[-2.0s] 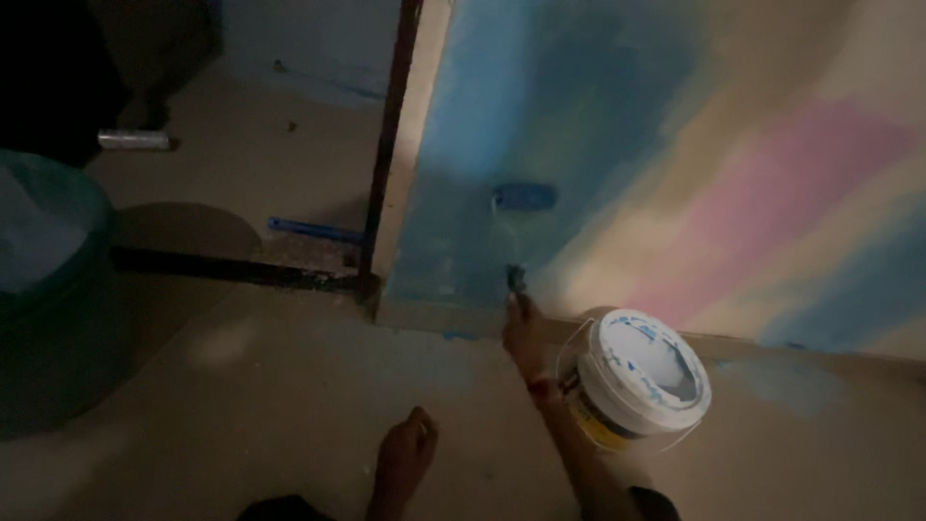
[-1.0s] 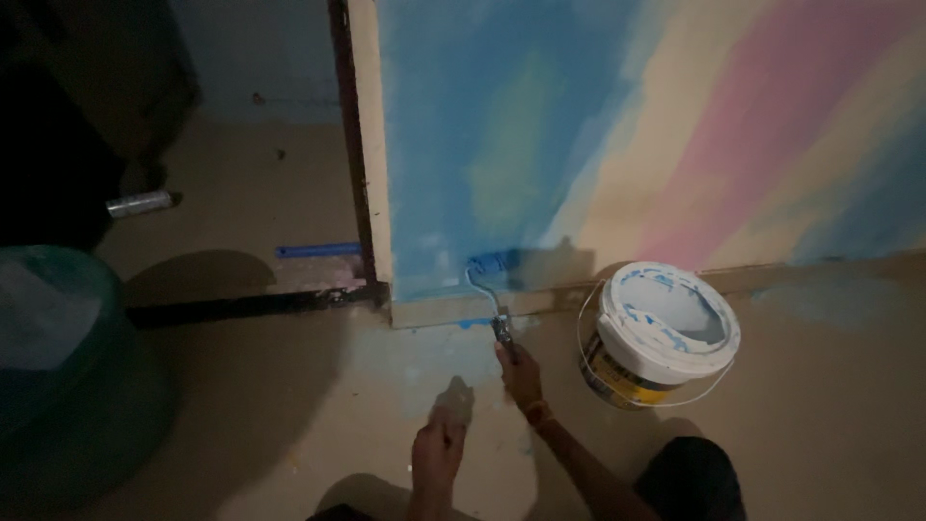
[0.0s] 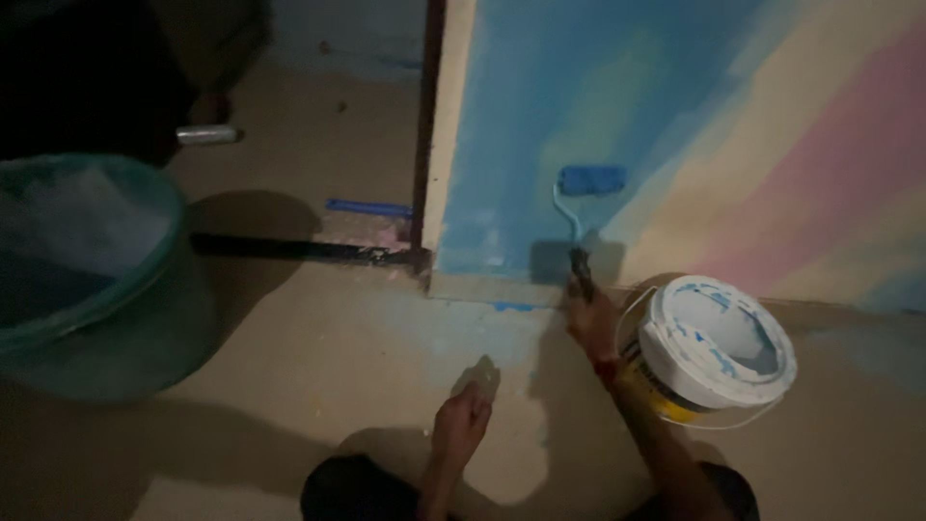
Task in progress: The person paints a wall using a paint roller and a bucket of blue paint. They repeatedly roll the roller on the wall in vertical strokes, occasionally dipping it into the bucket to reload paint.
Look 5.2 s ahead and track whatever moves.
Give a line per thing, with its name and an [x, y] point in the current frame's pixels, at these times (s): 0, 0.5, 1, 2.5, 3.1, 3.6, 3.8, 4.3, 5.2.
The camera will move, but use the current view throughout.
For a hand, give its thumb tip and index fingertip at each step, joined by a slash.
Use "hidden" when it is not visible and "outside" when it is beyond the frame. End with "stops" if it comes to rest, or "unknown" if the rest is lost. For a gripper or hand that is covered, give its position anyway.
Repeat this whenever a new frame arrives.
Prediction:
blue paint roller with black handle: [590, 181] [565, 227] [641, 64] [526, 248] [456, 277] [486, 190] [488, 159] [496, 118] [501, 153]
left hand: [486, 402]/[473, 380] [480, 400]/[472, 392] [489, 401]/[482, 382] [478, 404]/[468, 405] [499, 392]/[495, 397] [495, 284]/[488, 293] [502, 248]/[491, 256] [513, 222]/[498, 221] [519, 246]/[502, 253]
right hand: [570, 281]/[572, 282] [549, 314]/[553, 323] [594, 189]/[583, 211] [531, 357]/[533, 379] [513, 470]/[501, 461] [510, 448]/[502, 448] [505, 443]/[504, 441] [518, 437]/[518, 444] [527, 437]/[525, 442]

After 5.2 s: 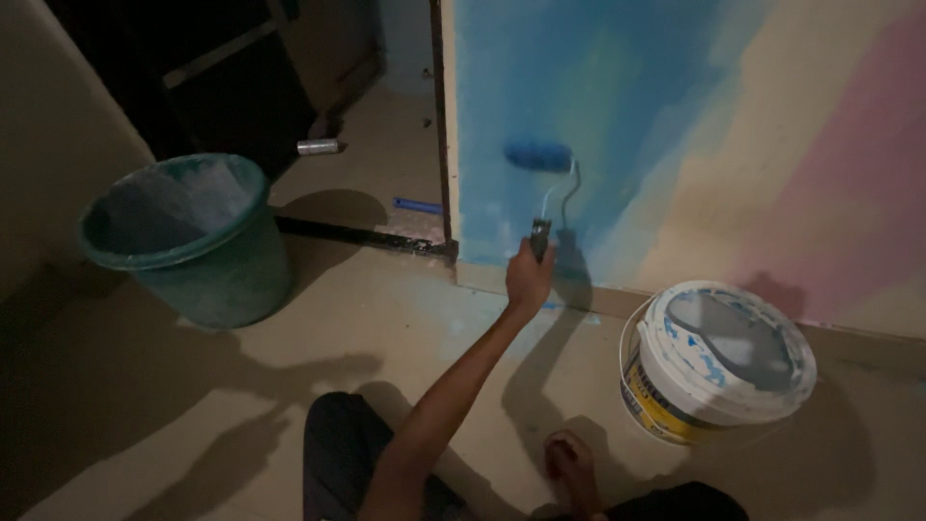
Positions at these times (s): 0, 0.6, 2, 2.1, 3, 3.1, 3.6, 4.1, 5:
blue paint roller with black handle: [540, 158] [539, 184] [563, 311] [564, 312] [597, 213] [598, 204] [624, 31] [602, 168] [651, 216]
left hand: [553, 247]/[538, 253] [549, 271]/[537, 271] [564, 419]/[559, 402] [567, 423]/[561, 399] [436, 368]/[452, 378] [436, 367]/[452, 378] [433, 370]/[448, 381] [434, 367]/[450, 378] [469, 368]/[475, 353]
right hand: [550, 439]/[547, 444] [547, 437]/[544, 444] [540, 451]/[540, 437] [541, 454]/[542, 440] [578, 320]/[589, 310] [577, 309]/[587, 301] [589, 177]/[604, 177] [570, 271]/[584, 268] [627, 349]/[629, 353]

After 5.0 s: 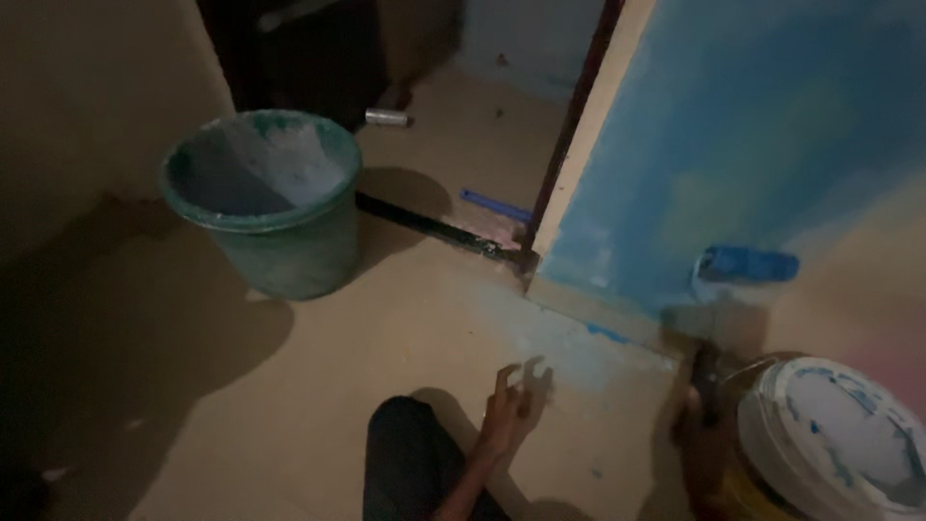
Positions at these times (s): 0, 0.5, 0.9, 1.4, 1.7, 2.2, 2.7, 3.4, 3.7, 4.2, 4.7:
blue paint roller with black handle: [747, 266] [642, 368] [639, 363] [878, 92] [843, 107] [778, 185] [795, 145] [780, 122] [755, 150] [749, 140] [687, 229]
left hand: [515, 382]/[519, 366] [493, 377]/[506, 391] [485, 383]/[494, 389] [489, 382]/[492, 387] [494, 381]/[499, 384] [497, 383]/[507, 393] [501, 385]/[509, 394] [492, 392]/[499, 397] [478, 393]/[487, 395] [483, 391]/[494, 402] [496, 397]/[502, 406]
right hand: [692, 399]/[689, 402] [631, 450]/[635, 459] [617, 474]/[622, 479] [756, 259]/[785, 233] [748, 246]/[773, 218] [704, 290]/[725, 268] [724, 274]/[745, 253] [753, 205]/[758, 185] [683, 272]/[705, 254] [689, 267]/[720, 242] [637, 325]/[643, 320]

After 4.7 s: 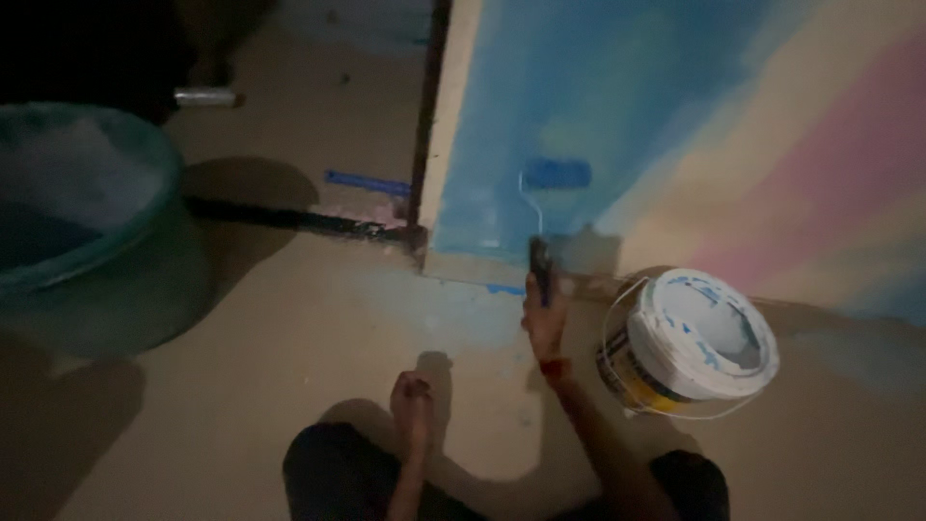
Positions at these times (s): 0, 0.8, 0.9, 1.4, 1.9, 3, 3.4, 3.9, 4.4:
blue paint roller with black handle: [556, 175] [565, 143] [544, 197] [591, 106] [542, 231] [643, 111] [573, 209] [636, 83] [571, 221]
left hand: [416, 380]/[424, 386] [424, 388]/[431, 390] [422, 388]/[429, 389] [423, 386]/[431, 391] [424, 387]/[433, 391] [405, 385]/[411, 389] [408, 384]/[417, 384] [408, 387]/[416, 386] [433, 384]/[443, 387]
right hand: [531, 274]/[534, 268] [534, 261]/[527, 275] [525, 301]/[522, 313] [578, 248]/[557, 265] [542, 314]/[531, 330] [571, 248]/[578, 261] [548, 311]/[553, 318] [582, 234]/[591, 243] [550, 321]/[557, 329]

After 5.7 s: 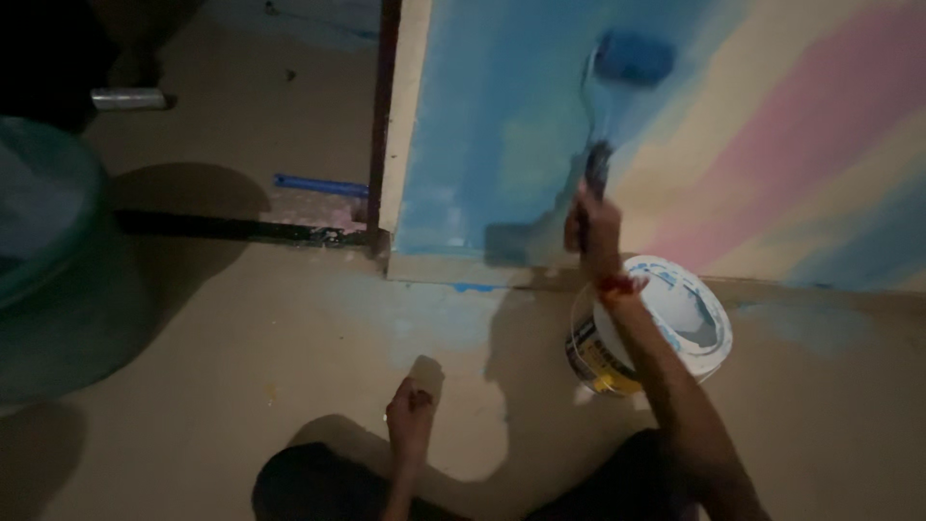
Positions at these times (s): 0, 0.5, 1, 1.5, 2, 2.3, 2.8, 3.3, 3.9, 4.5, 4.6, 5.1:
blue paint roller with black handle: [632, 59] [569, 171] [589, 147] [564, 175] [614, 55] [623, 64] [639, 82] [555, 179] [570, 110] [560, 85] [569, 58] [518, 198]
left hand: [423, 392]/[424, 385] [416, 387]/[425, 392] [417, 390]/[422, 394] [419, 389]/[425, 385] [426, 397]/[426, 397] [424, 394]/[425, 394] [428, 389]/[417, 373] [415, 390]/[408, 390] [407, 391]/[402, 393] [414, 394]/[415, 396] [414, 396]/[414, 400] [420, 391]/[406, 376]
right hand: [578, 192]/[574, 214] [540, 278]/[540, 291] [551, 258]/[552, 275] [549, 279]/[546, 292] [575, 198]/[576, 217] [588, 199]/[592, 206] [625, 213]/[619, 215] [540, 283]/[543, 274] [535, 231]/[536, 225] [535, 210]/[542, 212] [541, 196]/[548, 198] [505, 291]/[510, 281]

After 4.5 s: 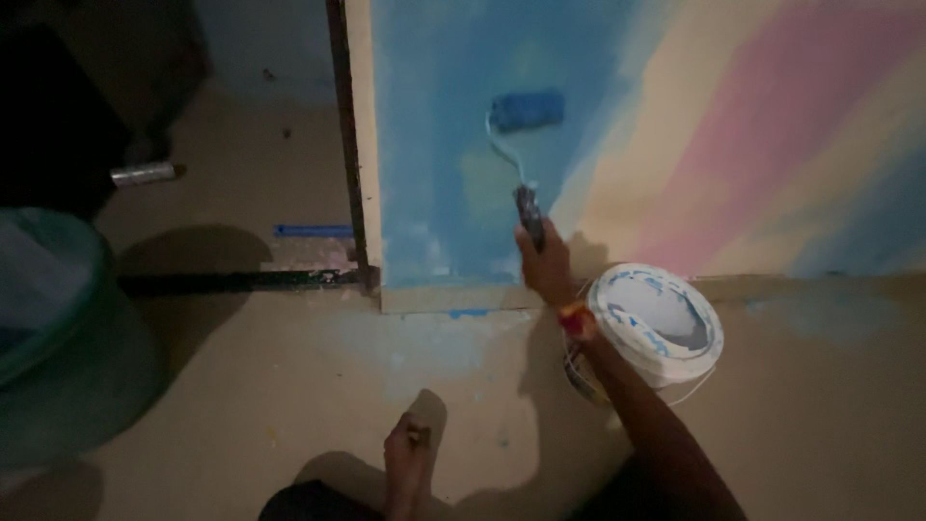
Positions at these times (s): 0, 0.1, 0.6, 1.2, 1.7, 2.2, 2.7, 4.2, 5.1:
blue paint roller with black handle: [527, 111] [530, 87] [505, 221] [504, 98] [497, 172] [519, 141] [512, 124] [516, 146] [551, 79]
left hand: [425, 425]/[425, 427] [425, 427]/[426, 431] [430, 422]/[416, 408] [428, 429]/[422, 422] [432, 427]/[432, 428] [434, 420]/[430, 430] [422, 426]/[421, 427] [426, 427]/[423, 423] [437, 432]/[434, 431]
right hand: [519, 232]/[528, 233] [522, 217]/[530, 219] [503, 313]/[508, 303] [491, 227]/[499, 223] [484, 272]/[489, 271] [498, 253]/[506, 255] [487, 239]/[489, 244] [492, 255]/[495, 259] [524, 211]/[528, 214]

